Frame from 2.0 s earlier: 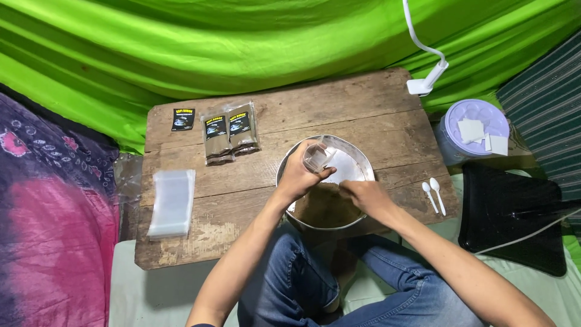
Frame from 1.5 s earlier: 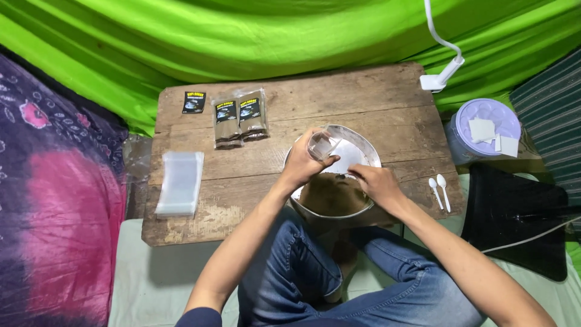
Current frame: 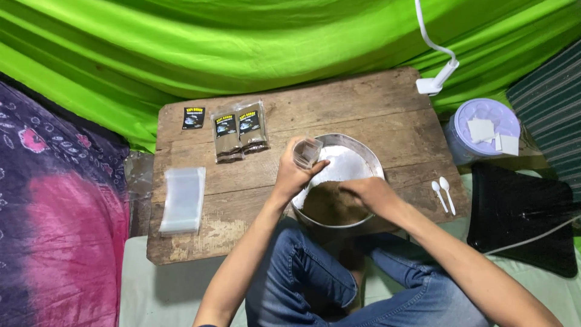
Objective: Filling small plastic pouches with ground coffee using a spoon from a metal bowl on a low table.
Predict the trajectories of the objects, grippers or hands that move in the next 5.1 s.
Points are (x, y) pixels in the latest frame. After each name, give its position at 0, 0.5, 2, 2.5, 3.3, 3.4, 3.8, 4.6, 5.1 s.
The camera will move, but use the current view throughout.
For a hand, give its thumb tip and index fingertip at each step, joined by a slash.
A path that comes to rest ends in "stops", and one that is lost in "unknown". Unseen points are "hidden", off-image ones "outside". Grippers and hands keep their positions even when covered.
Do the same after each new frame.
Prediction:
clear plastic pouch with ground coffee: (307, 153) (309, 156) (316, 166) (323, 162) (310, 160) (311, 160) (316, 160) stops
green-handled metal spoon: hidden hidden (373, 140) (346, 150) (349, 199) (346, 194) (348, 199) (353, 194) (361, 191)
left hand: (332, 164)/(315, 142) (331, 163)/(312, 142) (337, 180)/(322, 155) (342, 180)/(326, 147) (332, 167)/(319, 148) (330, 167)/(317, 148) (338, 170)/(323, 148) (341, 173)/(317, 145) (340, 171)/(320, 153)
right hand: (356, 199)/(342, 186) (353, 193)/(341, 188) (385, 133)/(394, 125) (356, 148)/(353, 147) (355, 198)/(345, 192) (355, 192)/(348, 189) (350, 197)/(346, 194) (354, 189)/(354, 188) (362, 184)/(362, 181)

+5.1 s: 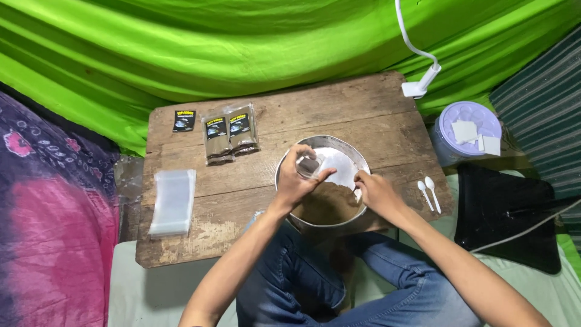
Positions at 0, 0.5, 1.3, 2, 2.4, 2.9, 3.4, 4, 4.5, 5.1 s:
clear plastic pouch with ground coffee: (309, 164) (306, 160) (309, 160) (319, 167) (300, 160) (313, 165) (314, 159) (342, 168) (332, 163) (330, 165)
green-handled metal spoon: (355, 190) (345, 191) (379, 138) (331, 165) (365, 156) (343, 204) (349, 214) stops
left hand: (334, 171)/(314, 153) (333, 166)/(310, 141) (335, 174)/(310, 138) (339, 182)/(322, 148) (321, 161)/(309, 143) (332, 173)/(320, 150) (343, 170)/(319, 138) (336, 195)/(333, 161) (325, 190)/(322, 179) (324, 186)/(322, 177)
right hand: (356, 184)/(356, 180) (349, 186)/(347, 183) (392, 131)/(399, 121) (332, 166)/(327, 162) (371, 151)/(373, 146) (349, 217)/(345, 212) (343, 210)/(340, 172) (331, 185)/(324, 181) (328, 181)/(334, 186) (330, 187)/(343, 187)

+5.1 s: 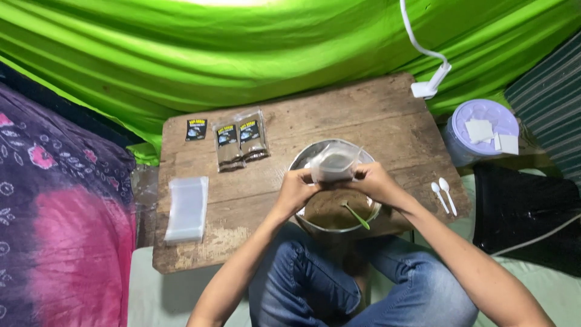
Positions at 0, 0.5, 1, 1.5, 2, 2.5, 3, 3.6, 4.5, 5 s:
clear plastic pouch with ground coffee: (334, 165) (330, 165) (326, 169) (326, 172) (331, 169) (326, 166) (334, 174) (334, 152) (325, 158) (330, 166)
left hand: (329, 187)/(327, 178) (330, 187)/(328, 176) (328, 185)/(328, 174) (322, 184)/(326, 171) (328, 189)/(330, 181) (335, 186)/(333, 182) (330, 187)/(330, 178) (337, 187)/(325, 156) (330, 180)/(325, 173) (333, 184)/(330, 178)
right hand: (335, 187)/(348, 187) (342, 181)/(338, 180) (339, 184)/(332, 183) (342, 183)/(337, 174) (340, 190)/(341, 180) (344, 176)/(340, 171) (343, 184)/(340, 175) (340, 191)/(339, 175) (336, 183)/(336, 169) (330, 183)/(339, 187)

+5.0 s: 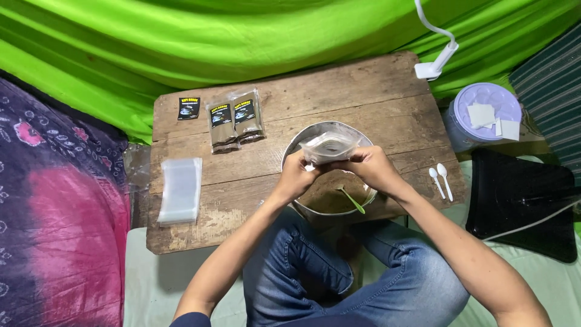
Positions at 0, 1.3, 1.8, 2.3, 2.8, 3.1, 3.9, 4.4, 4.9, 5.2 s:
clear plastic pouch with ground coffee: (330, 148) (325, 153) (326, 144) (332, 139) (332, 163) (340, 157) (327, 141) (327, 148) stops
left hand: (332, 167)/(329, 161) (328, 172)/(330, 162) (334, 174)/(323, 156) (331, 174)/(327, 153) (328, 174)/(329, 135) (338, 180)/(335, 131) (338, 172)/(330, 149) (337, 170)/(332, 156) (336, 169)/(332, 167) (332, 172)/(329, 161)
right hand: (329, 166)/(338, 170) (336, 173)/(335, 147) (330, 183)/(334, 145) (337, 183)/(339, 162) (337, 186)/(336, 144) (342, 175)/(336, 163) (342, 180)/(338, 149) (337, 179)/(333, 145) (340, 175)/(338, 149) (340, 175)/(337, 153)

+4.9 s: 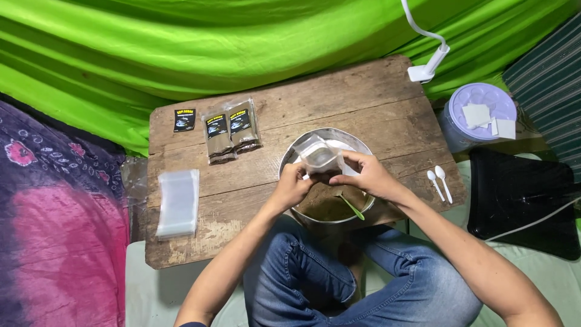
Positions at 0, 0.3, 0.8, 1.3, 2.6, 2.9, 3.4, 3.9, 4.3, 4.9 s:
clear plastic pouch with ground coffee: (320, 157) (319, 156) (322, 143) (323, 152) (321, 156) (327, 151) (330, 147) (324, 170) (318, 142) (321, 153)
left hand: (331, 175)/(327, 174) (328, 179)/(324, 168) (318, 170)/(323, 164) (318, 168)/(320, 162) (330, 176)/(324, 157) (331, 178)/(320, 158) (326, 178)/(318, 149) (327, 179)/(323, 147) (318, 169)/(316, 158) (322, 173)/(320, 169)
right hand: (336, 181)/(333, 155) (335, 181)/(331, 160) (335, 164)/(332, 155) (334, 170)/(335, 160) (340, 166)/(335, 162) (326, 184)/(333, 163) (334, 181)/(341, 174) (339, 178)/(332, 171) (332, 182)/(329, 159) (329, 174)/(323, 168)

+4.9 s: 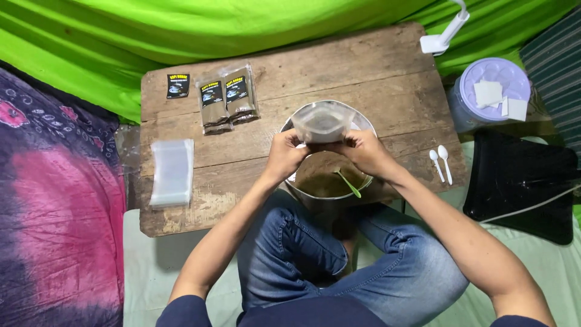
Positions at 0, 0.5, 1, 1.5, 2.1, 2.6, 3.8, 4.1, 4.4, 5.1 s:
clear plastic pouch with ground coffee: (322, 124) (320, 118) (324, 130) (320, 141) (322, 133) (326, 129) (326, 124) (323, 115) (323, 125) (283, 133)
left hand: (323, 146)/(320, 141) (323, 147)/(321, 138) (319, 151)/(318, 146) (320, 152)/(322, 136) (333, 156)/(325, 132) (335, 151)/(320, 132) (323, 149)/(312, 104) (321, 140)/(319, 116) (327, 144)/(319, 111) (270, 151)/(281, 98)
right hand: (329, 148)/(324, 141) (328, 154)/(330, 119) (333, 154)/(331, 135) (331, 145)/(318, 142) (337, 138)/(333, 132) (327, 142)/(327, 116) (331, 154)/(328, 141) (331, 146)/(328, 140) (332, 144)/(330, 140) (329, 193)/(325, 154)

